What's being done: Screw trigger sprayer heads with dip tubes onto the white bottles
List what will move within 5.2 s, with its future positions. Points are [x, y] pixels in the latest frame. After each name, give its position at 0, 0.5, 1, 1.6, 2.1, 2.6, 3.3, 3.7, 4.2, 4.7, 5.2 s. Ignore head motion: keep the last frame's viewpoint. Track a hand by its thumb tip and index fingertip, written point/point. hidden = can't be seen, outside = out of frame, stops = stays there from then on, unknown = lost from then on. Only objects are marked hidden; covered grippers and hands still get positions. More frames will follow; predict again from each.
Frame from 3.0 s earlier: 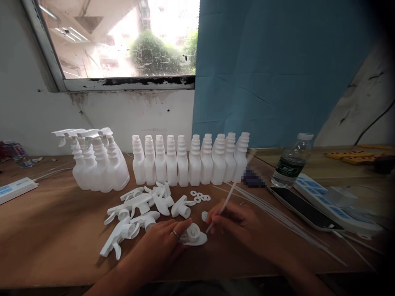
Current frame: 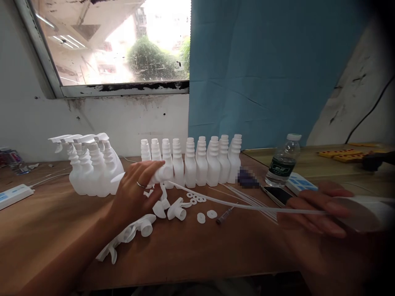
white trigger sprayer head: hidden hidden [244, 163] [182, 154] [169, 156] stops
white plastic bottle: [139, 176] [143, 183] [184, 198] [177, 208] [171, 210] stops
left hand: [155, 180]/[163, 163] [166, 191]/[177, 176] [188, 204]/[198, 171] [165, 170]/[170, 146] [163, 159]/[160, 157] [162, 157]/[157, 157] [164, 156]/[157, 156] [165, 158]/[158, 159] stops

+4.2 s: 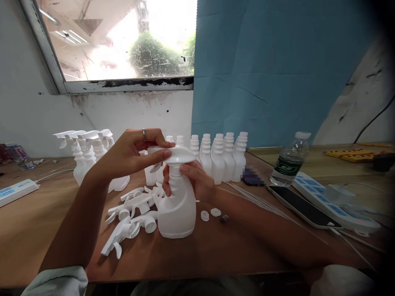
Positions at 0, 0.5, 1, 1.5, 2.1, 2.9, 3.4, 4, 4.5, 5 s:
white trigger sprayer head: [175, 154] [176, 155] [177, 154] [178, 157] [177, 156] [110, 119] [118, 128] [120, 132] stops
white plastic bottle: [177, 209] [178, 210] [178, 210] [180, 211] [180, 213] [126, 166] [127, 166] [129, 167] stops
left hand: [171, 155]/[163, 155] [171, 156]/[162, 157] [172, 157]/[163, 156] [146, 135]/[157, 135] [159, 164]/[174, 154] [108, 122]/[107, 114] [118, 129]/[117, 125] [121, 137]/[117, 134] [124, 134]/[119, 133] [133, 136]/[130, 136]
right hand: [178, 170]/[170, 167] [179, 170]/[169, 169] [170, 173]/[169, 181] [172, 183]/[166, 185] [171, 182]/[158, 180] [219, 167]/[214, 168] [215, 178]/[209, 178] [213, 180]/[209, 181] [211, 184]/[207, 186] [207, 197]/[202, 196]

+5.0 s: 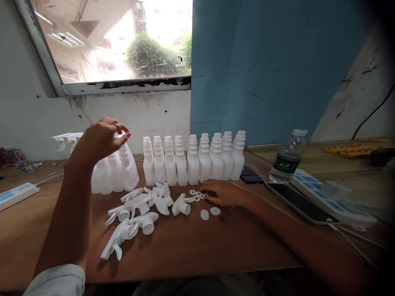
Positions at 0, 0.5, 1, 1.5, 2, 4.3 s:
white trigger sprayer head: [180, 206] [180, 208] [190, 210] [194, 219] [195, 222] [201, 226]
small white ring washer: hidden [201, 194] [201, 195] [194, 212] [194, 219] hidden
left hand: [131, 137]/[128, 137] [183, 221]/[191, 205] [187, 219]/[193, 208] [192, 231]/[197, 218] [194, 232]/[190, 217] [192, 233]/[199, 224]
right hand: [207, 196]/[201, 195] [206, 197]/[203, 196] [205, 196]/[200, 194] [201, 216]/[194, 213] [200, 227]/[197, 222] [261, 190]/[262, 194]

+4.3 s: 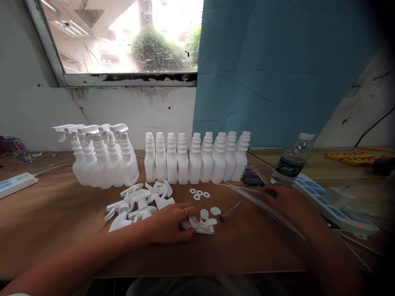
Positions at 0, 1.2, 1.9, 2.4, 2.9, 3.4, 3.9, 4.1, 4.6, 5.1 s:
white trigger sprayer head: [200, 224] [197, 223] [198, 223] [198, 223] [197, 223] [200, 204] [247, 173] [257, 172] [276, 174] [273, 174]
thin translucent dip tube: [262, 191] [215, 165] [213, 167] [200, 174] [191, 195] [178, 181] [201, 134] hidden hidden hidden
white plastic bottle: [150, 161] [150, 161] [150, 161] [150, 161] [150, 161] [150, 161] [150, 161] [150, 161] [137, 155] [128, 170]
left hand: [191, 231]/[198, 222] [192, 232]/[195, 222] [193, 232]/[192, 223] [195, 233]/[194, 223] [195, 233]/[193, 225] [201, 217]/[196, 204] [153, 135]/[148, 125] [155, 142]/[148, 134] [146, 126]/[145, 122] [158, 157]/[162, 150]
right hand: [263, 192]/[263, 196] [205, 191]/[213, 208] [208, 192]/[214, 210] [195, 206]/[196, 214] [196, 216]/[197, 223] [200, 213]/[199, 201] [243, 175]/[250, 171] [251, 174]/[257, 169] [265, 176]/[279, 171] [265, 179]/[278, 173]

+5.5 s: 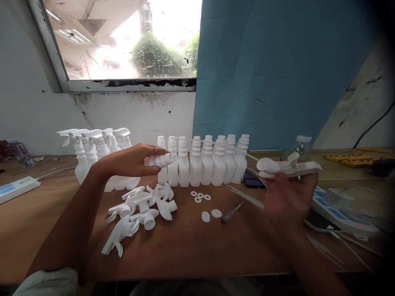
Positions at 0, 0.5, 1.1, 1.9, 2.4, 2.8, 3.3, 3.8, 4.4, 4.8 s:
white trigger sprayer head: [286, 169] [287, 174] [287, 173] [220, 152] [197, 142] [192, 150] [193, 149] [191, 152] stops
thin translucent dip tube: [210, 141] [211, 158] [210, 156] hidden hidden hidden hidden hidden hidden hidden
white plastic bottle: [130, 174] [129, 176] [130, 177] [154, 189] [194, 198] [191, 203] [192, 202] [189, 204] stops
left hand: [160, 169]/[171, 157] [158, 171]/[170, 159] [159, 175]/[172, 162] [185, 181]/[195, 171] [196, 180]/[202, 174] [187, 185]/[186, 181] [182, 150]/[186, 147] [179, 152]/[176, 153] stops
right hand: [273, 175]/[292, 167] [272, 179]/[293, 173] [272, 180]/[295, 172] [214, 167]/[212, 143] [197, 161]/[199, 155] [192, 166]/[189, 161] [194, 160]/[186, 167] [196, 169]/[188, 174] [192, 170]/[180, 166] [193, 170]/[182, 170]

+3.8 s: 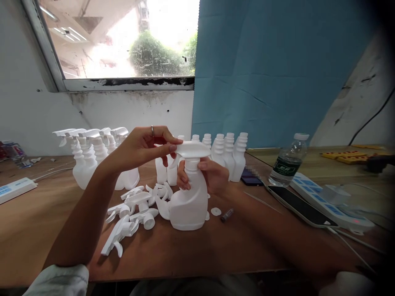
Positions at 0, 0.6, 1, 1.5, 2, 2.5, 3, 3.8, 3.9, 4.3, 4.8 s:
white trigger sprayer head: [120, 131] [120, 131] [120, 131] [120, 131] [120, 131] hidden hidden [136, 123] [125, 115] hidden hidden
white trigger sprayer head: [190, 150] [190, 150] [190, 152] [190, 151] [189, 151] [191, 154] [190, 154] [136, 123] [125, 115] [126, 112] [140, 126]
white plastic bottle: [189, 202] [188, 203] [188, 204] [188, 203] [189, 204] [190, 206] [190, 206] [141, 205] [137, 190] [140, 163] [143, 162]
left hand: [178, 150]/[175, 151] [177, 152]/[173, 153] [179, 151]/[173, 154] [177, 152]/[172, 154] [178, 152]/[171, 155] [142, 137]/[149, 135] [159, 156]/[165, 148] [121, 128]/[119, 113] [110, 123]/[105, 105] [119, 116]/[121, 111] [138, 129]/[136, 130]
right hand: [196, 167]/[187, 172] [191, 168]/[179, 164] [192, 168]/[181, 169] [196, 167]/[185, 169] [194, 167]/[184, 170] [186, 179]/[179, 180] [186, 181]/[175, 177] [213, 177]/[203, 156] [225, 187]/[217, 170] [218, 208]/[210, 205] [218, 212]/[210, 212]

